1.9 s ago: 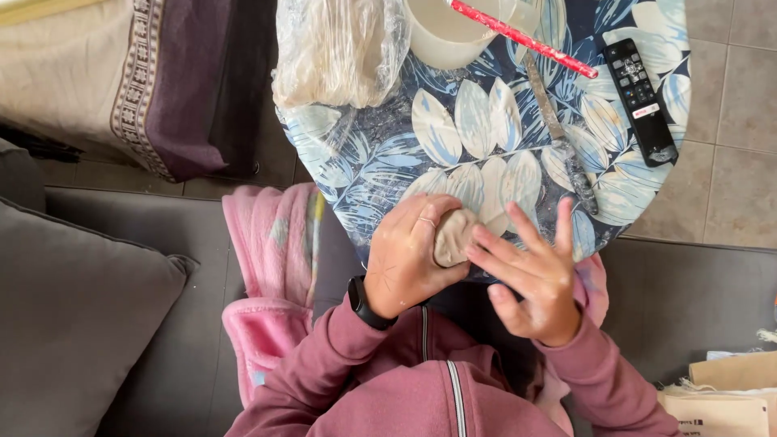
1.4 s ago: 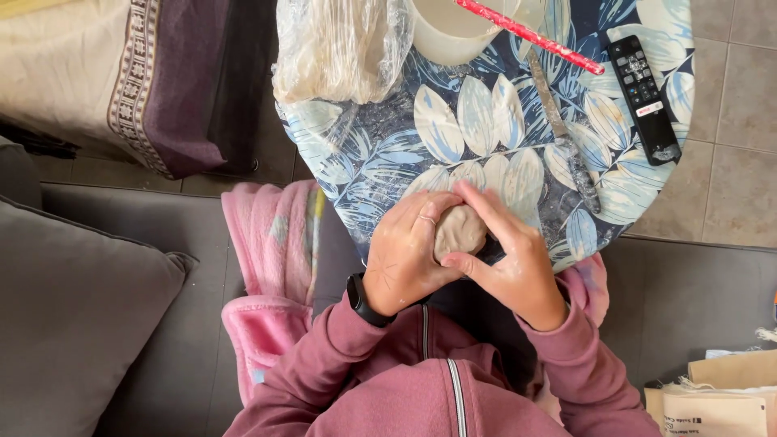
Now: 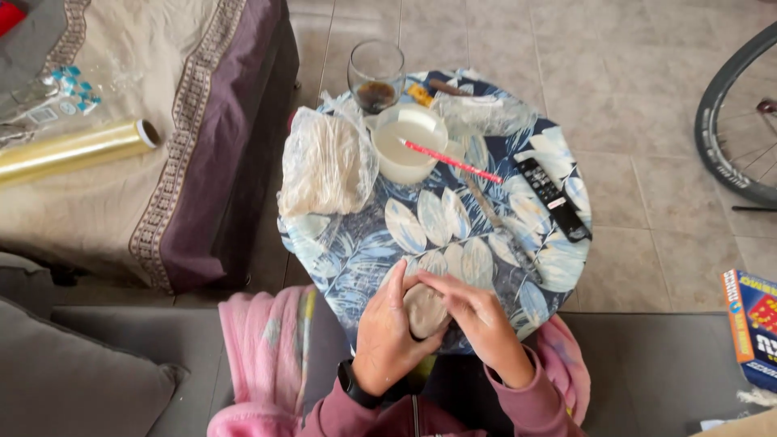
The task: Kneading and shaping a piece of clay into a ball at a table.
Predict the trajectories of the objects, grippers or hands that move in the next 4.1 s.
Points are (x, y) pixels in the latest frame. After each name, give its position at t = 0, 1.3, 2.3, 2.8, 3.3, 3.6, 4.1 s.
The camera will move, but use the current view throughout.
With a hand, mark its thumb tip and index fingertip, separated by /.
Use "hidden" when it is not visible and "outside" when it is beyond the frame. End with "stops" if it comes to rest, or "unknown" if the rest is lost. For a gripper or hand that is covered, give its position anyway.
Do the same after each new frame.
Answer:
lump of grey-beige clay: (424, 311) (443, 320) (425, 298) stops
red paintbrush: (450, 160) (450, 160) (450, 160) (453, 143) (456, 134) (504, 147) (539, 232)
left hand: (443, 319)/(402, 253) (459, 310)/(454, 272) (443, 309)/(421, 262) (447, 307)/(425, 261) (445, 312)/(428, 265) (446, 312)/(429, 265) (445, 308)/(420, 259)
right hand: (429, 290)/(424, 266) (437, 352)/(425, 321) (450, 316)/(438, 266) (481, 156)/(473, 139) (463, 138)/(453, 128) (519, 141)/(517, 139) (588, 210)/(577, 212)

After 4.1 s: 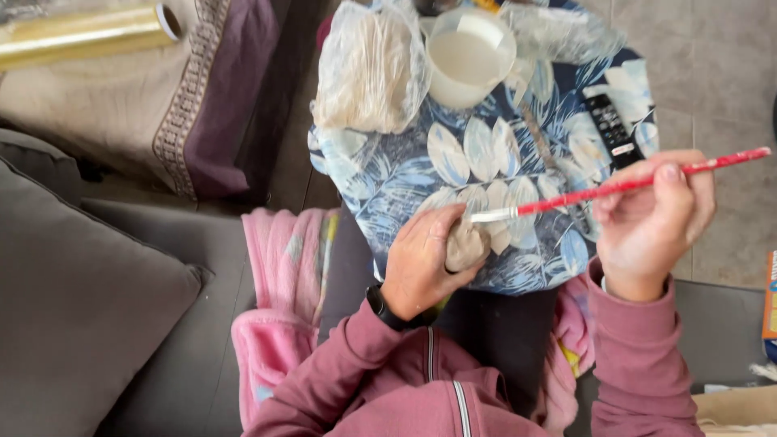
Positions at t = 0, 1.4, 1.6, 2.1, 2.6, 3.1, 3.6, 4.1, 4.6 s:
red paintbrush: (620, 187) (614, 222) (604, 245) (621, 260) (594, 223) (597, 234) (609, 251) (588, 310) (542, 352)
right hand: (671, 170)/(655, 171) (685, 206)/(670, 207) (685, 231)/(673, 228) (717, 256)/(690, 255) (657, 209)/(646, 209) (656, 224)/(644, 219) (676, 245)/(664, 240) (621, 345)/(616, 319) (566, 394)/(575, 386)

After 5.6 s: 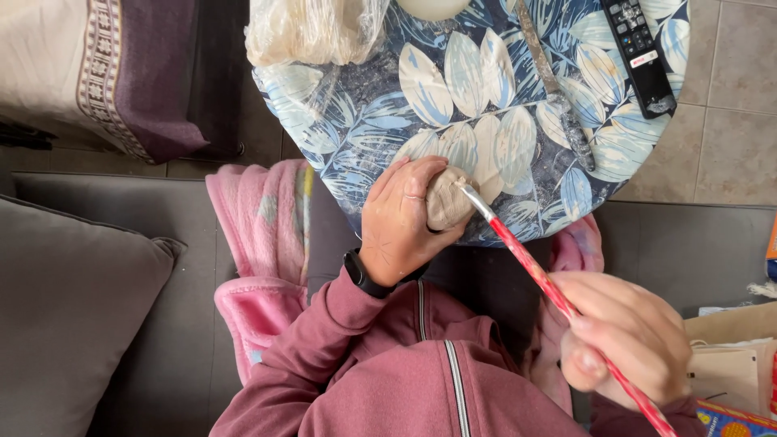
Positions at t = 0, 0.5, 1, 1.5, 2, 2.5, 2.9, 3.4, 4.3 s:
red paintbrush: (568, 310) (604, 308) (665, 282) (653, 240) (522, 114) (489, 90) stops
left hand: (466, 211)/(442, 163) (469, 216)/(455, 164) (470, 226)/(477, 194) (477, 237)/(457, 165) (453, 244)/(446, 194) (466, 220)/(428, 157) (460, 212)/(424, 158) (456, 214)/(427, 159) (460, 222)/(434, 155)
right hand: (580, 316)/(594, 320) (636, 324)/(651, 339) (679, 316)/(678, 288) (657, 272)/(658, 241) (532, 160)/(510, 130) (442, 230)/(450, 145) (430, 191)/(431, 162) (447, 227)/(436, 166) (451, 188)/(436, 164)

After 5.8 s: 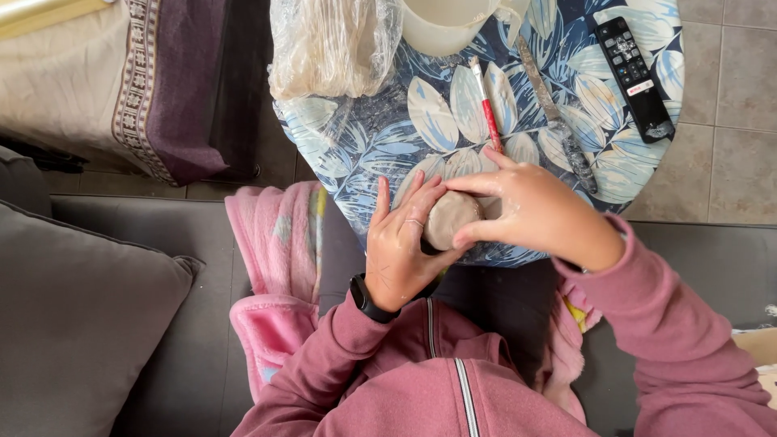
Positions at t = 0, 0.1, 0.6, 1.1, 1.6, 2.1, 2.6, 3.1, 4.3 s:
lump of grey-beige clay: (452, 221) (453, 220) (454, 220) (452, 219) (457, 218) (459, 221) (456, 224) (459, 224) (451, 241)
left hand: (475, 235)/(443, 183) (475, 234)/(443, 183) (476, 234)/(442, 180) (475, 233)/(443, 181) (472, 240)/(446, 183) (473, 243)/(449, 186) (470, 246)/(446, 188) (473, 247)/(449, 188) (447, 230)/(413, 170)
right hand: (457, 244)/(453, 186) (439, 242)/(449, 188) (443, 199)/(448, 186) (456, 233)/(453, 181) (454, 202)/(451, 183) (477, 217)/(471, 158) (469, 247)/(461, 198) (453, 199)/(467, 200) (432, 263)/(417, 228)

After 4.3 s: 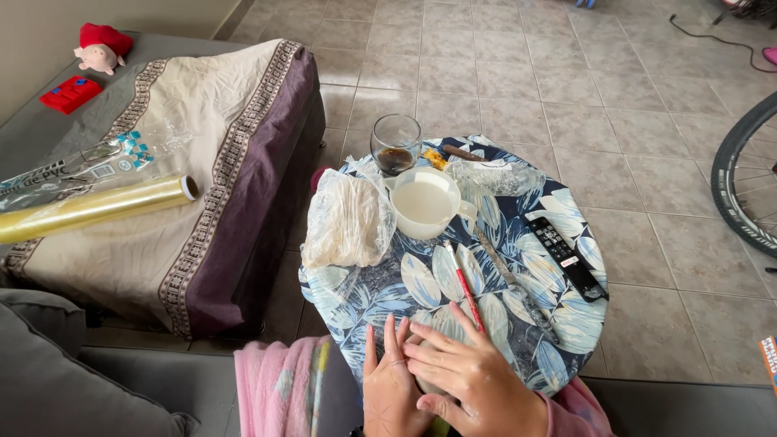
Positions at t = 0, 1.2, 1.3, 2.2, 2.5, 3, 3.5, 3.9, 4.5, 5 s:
lump of grey-beige clay: (432, 380) (435, 362) (435, 361) (437, 361) (438, 363) (435, 363) (442, 363) (440, 359) (435, 357) (433, 358)
left hand: (433, 374)/(399, 319) (464, 385)/(401, 313) (463, 385)/(403, 312) (463, 379)/(417, 320) (465, 379)/(389, 313) (462, 414)/(362, 306) (470, 378)/(408, 301) (467, 378)/(408, 306) (463, 378)/(421, 305) (470, 410)/(410, 303)
right hand: (414, 399)/(403, 369) (489, 393)/(470, 349) (485, 405)/(471, 344) (452, 356)/(425, 327) (446, 355)/(410, 349) (451, 381)/(417, 353) (444, 366)/(422, 348) (451, 357)/(432, 336) (455, 394)/(449, 342) (496, 392)/(474, 339)

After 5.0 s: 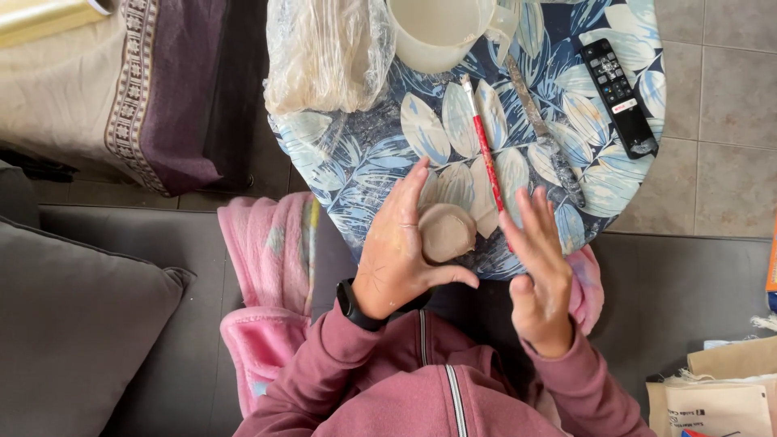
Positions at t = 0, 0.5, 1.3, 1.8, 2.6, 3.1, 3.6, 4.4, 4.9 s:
left hand: (480, 287)/(424, 167) (454, 274)/(451, 198) (461, 270)/(452, 199) (450, 268)/(452, 198) (459, 269)/(448, 198) (450, 267)/(451, 202) (462, 268)/(449, 198) (459, 264)/(452, 197) (458, 265)/(455, 200)
right hand: (521, 277)/(498, 214) (473, 268)/(455, 205) (441, 277)/(457, 203) (433, 308)/(443, 242) (433, 274)/(438, 205) (446, 298)/(440, 244) (463, 296)/(450, 227) (470, 302)/(455, 243) (431, 288)/(433, 211)

